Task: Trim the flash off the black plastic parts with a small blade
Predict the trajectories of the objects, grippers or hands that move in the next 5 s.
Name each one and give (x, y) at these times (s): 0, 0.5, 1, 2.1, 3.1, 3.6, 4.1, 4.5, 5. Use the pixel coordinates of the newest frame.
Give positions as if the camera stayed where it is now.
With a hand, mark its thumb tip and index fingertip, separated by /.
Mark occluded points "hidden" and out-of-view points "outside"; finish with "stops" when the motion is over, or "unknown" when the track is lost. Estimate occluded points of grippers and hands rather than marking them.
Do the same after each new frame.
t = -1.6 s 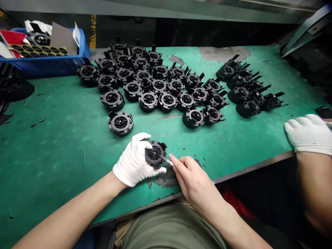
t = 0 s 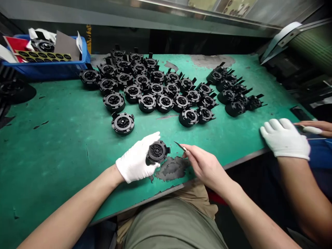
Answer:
small metal trimming knife: (184, 149) (173, 151) (171, 151) stops
left hand: (155, 162)/(159, 136) (161, 166)/(159, 134) (162, 165)/(160, 135) (160, 160)/(162, 137) (160, 158)/(162, 136) stops
right hand: (188, 155)/(180, 147) (176, 153)/(171, 149) (174, 152)/(173, 149) (174, 147)/(170, 146) (177, 151)/(173, 149) stops

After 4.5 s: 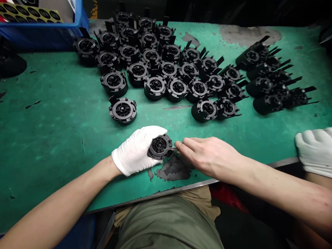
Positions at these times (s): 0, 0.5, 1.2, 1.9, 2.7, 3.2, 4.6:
round black plastic part: (160, 146) (161, 146) (161, 146) (158, 144) (165, 146) (213, 128) (155, 146)
small metal trimming knife: (176, 149) (176, 148) (176, 149) (178, 158) (186, 162) (227, 155) (171, 170)
left hand: (163, 154)/(168, 133) (163, 154)/(168, 133) (164, 155)/(169, 133) (160, 151)/(161, 127) (165, 158)/(159, 126) (149, 138)/(143, 116) (162, 175)/(155, 126)
right hand: (187, 149)/(181, 149) (187, 150)/(180, 147) (184, 148)/(179, 146) (187, 166)/(177, 150) (180, 149)/(176, 154) (216, 151)/(208, 142) (167, 149)/(167, 160)

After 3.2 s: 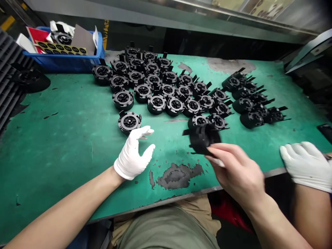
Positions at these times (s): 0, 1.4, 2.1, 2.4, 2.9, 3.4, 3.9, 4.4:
round black plastic part: (204, 139) (157, 154) (169, 157) (169, 156) (169, 153) stops
small metal trimming knife: (217, 162) (171, 176) (200, 176) (198, 164) (186, 156) (183, 152) stops
left hand: (151, 147)/(147, 128) (163, 181)/(157, 136) (157, 163)/(163, 140) (169, 175)/(168, 150) (162, 158)/(164, 146) (166, 167)/(166, 145) stops
right hand: (208, 159)/(201, 150) (167, 157)/(167, 167) (193, 165)/(184, 164) (197, 165)/(187, 152) (191, 161)/(184, 153) (190, 155)/(182, 148) stops

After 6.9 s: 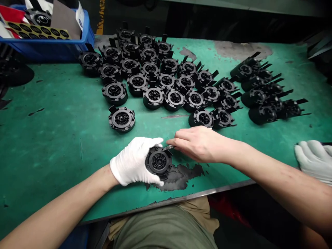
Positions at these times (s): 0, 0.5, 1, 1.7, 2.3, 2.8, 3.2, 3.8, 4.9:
round black plastic part: (159, 163) (159, 162) (160, 161) (161, 156) (120, 194) (84, 202) (137, 157) (136, 159) (137, 173)
small metal trimming knife: (171, 147) (170, 147) (174, 141) (177, 146) (134, 177) (150, 169) (177, 147) (173, 150) (164, 159)
left hand: (163, 185)/(163, 140) (163, 182)/(164, 144) (162, 180)/(164, 142) (140, 162)/(139, 140) (139, 197)/(96, 173) (111, 206)/(42, 186) (143, 168)/(127, 143) (146, 168)/(128, 143) (148, 182)/(135, 153)
right hand: (177, 147)/(171, 144) (175, 146)/(170, 146) (178, 139)/(173, 139) (175, 149)/(170, 144) (130, 174)/(141, 185) (141, 181)/(137, 162) (172, 151)/(165, 147) (171, 154)/(165, 146) (168, 163)/(163, 162)

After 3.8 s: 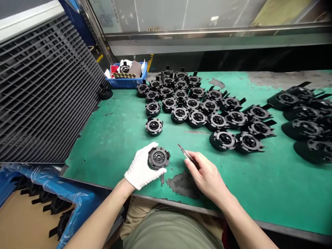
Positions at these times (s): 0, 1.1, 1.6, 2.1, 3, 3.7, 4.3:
round black plastic part: (158, 158) (157, 167) (157, 168) (157, 171) stops
small metal trimming knife: (189, 158) (181, 164) (173, 178) (170, 172) (169, 179) stops
left hand: (164, 168)/(155, 144) (164, 179)/(159, 152) (160, 178)/(159, 152) (158, 179)/(155, 151) (160, 173)/(160, 173) (160, 176)/(160, 156) (159, 177)/(159, 157)
right hand: (187, 160)/(183, 153) (184, 167)/(179, 167) (182, 185)/(171, 174) (177, 176)/(171, 177) (174, 185)/(178, 193) (182, 187)/(173, 176) (175, 181)/(179, 190)

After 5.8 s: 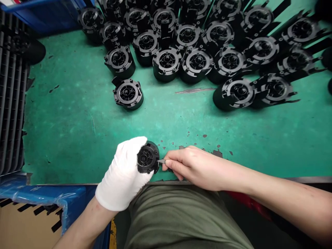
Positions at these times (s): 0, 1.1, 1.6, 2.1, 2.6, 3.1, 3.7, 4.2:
round black plastic part: (148, 158) (145, 158) (157, 171) (151, 170) stops
small metal trimming knife: (163, 162) (171, 144) (171, 152) (158, 162) (158, 164) (159, 169) (160, 175) (162, 166)
left hand: (152, 160)/(144, 138) (153, 164)/(139, 141) (157, 173)/(143, 172) (151, 173)/(149, 159) (151, 174)/(150, 160) (149, 174)/(149, 163) (156, 176)/(152, 164) (152, 174)/(149, 163)
right hand: (166, 161)/(167, 173) (175, 151)/(168, 146) (176, 159)/(168, 151) (176, 168)/(161, 163) (182, 167)/(164, 162) (183, 172)/(162, 166) (182, 179)/(162, 175) (186, 169)/(167, 163)

